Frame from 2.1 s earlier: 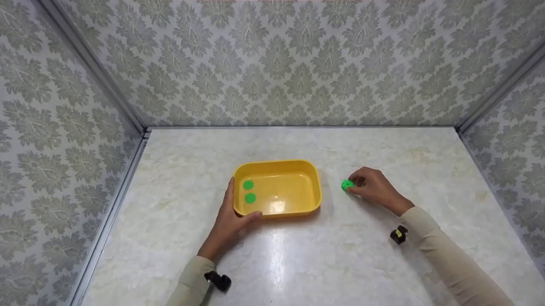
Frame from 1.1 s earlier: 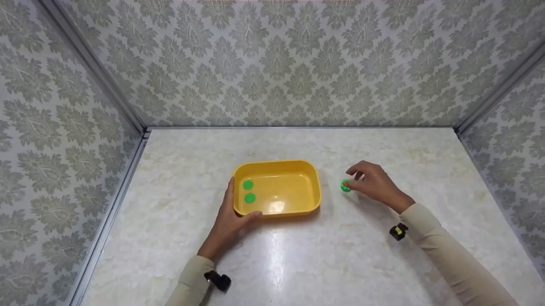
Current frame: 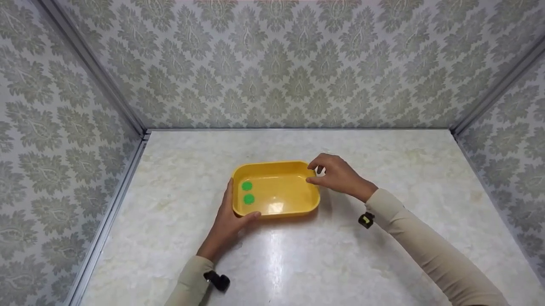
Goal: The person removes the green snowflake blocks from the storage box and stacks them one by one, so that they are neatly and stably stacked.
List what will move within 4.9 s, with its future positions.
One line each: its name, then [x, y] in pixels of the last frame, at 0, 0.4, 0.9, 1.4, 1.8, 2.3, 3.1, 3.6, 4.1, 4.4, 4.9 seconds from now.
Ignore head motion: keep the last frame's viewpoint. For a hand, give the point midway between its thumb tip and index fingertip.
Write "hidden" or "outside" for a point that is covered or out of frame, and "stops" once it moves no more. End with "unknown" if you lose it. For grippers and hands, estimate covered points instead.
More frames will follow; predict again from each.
green snowflake block: [249, 200] [249, 200] [249, 200] [249, 200] [249, 200] [249, 200] [249, 200] [253, 197] [267, 193] [278, 189] [294, 184]
right hand: [302, 174] [288, 177] [277, 181] [265, 188] [258, 193] [255, 199] [246, 201] [249, 199] [261, 192] [272, 189] [288, 185]

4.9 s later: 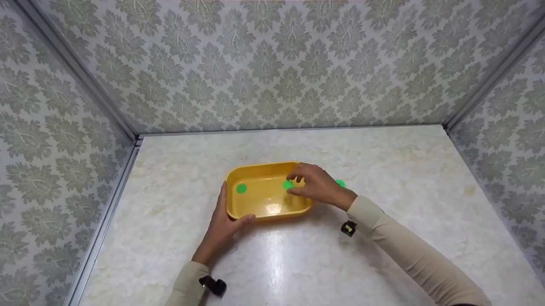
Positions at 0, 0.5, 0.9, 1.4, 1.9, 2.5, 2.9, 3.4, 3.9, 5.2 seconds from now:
green snowflake block: [288, 185] [298, 180] [310, 178] [323, 178] [335, 180] [339, 182] stops
right hand: [282, 186] [293, 181] [303, 179] [316, 179] [327, 182] [332, 183] [332, 183] [330, 177] [314, 174] [278, 175]

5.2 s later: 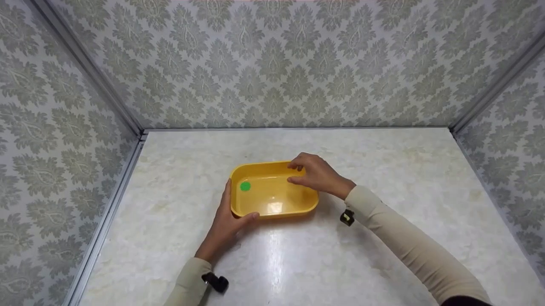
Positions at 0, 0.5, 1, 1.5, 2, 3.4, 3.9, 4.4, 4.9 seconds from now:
green snowflake block: [245, 186] [245, 186] [245, 186] [245, 186] [245, 186] [244, 192] [250, 190] [258, 187] [270, 187]
right hand: [283, 174] [270, 174] [260, 178] [250, 183] [248, 192] [242, 193] [245, 192] [253, 187] [266, 188]

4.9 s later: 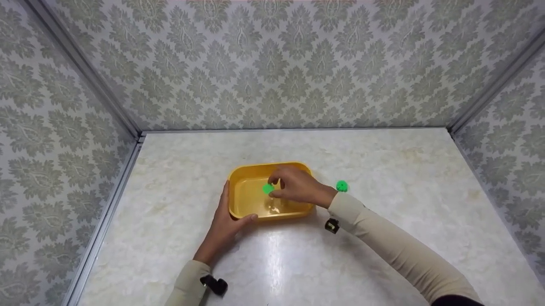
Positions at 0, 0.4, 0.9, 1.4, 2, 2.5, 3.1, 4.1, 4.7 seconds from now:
green snowflake block: [268, 189] [278, 188] [290, 185] [306, 180] [320, 179] [336, 180] [343, 183] stops
right hand: [264, 189] [274, 189] [285, 186] [300, 182] [315, 180] [329, 182] [336, 183] stops

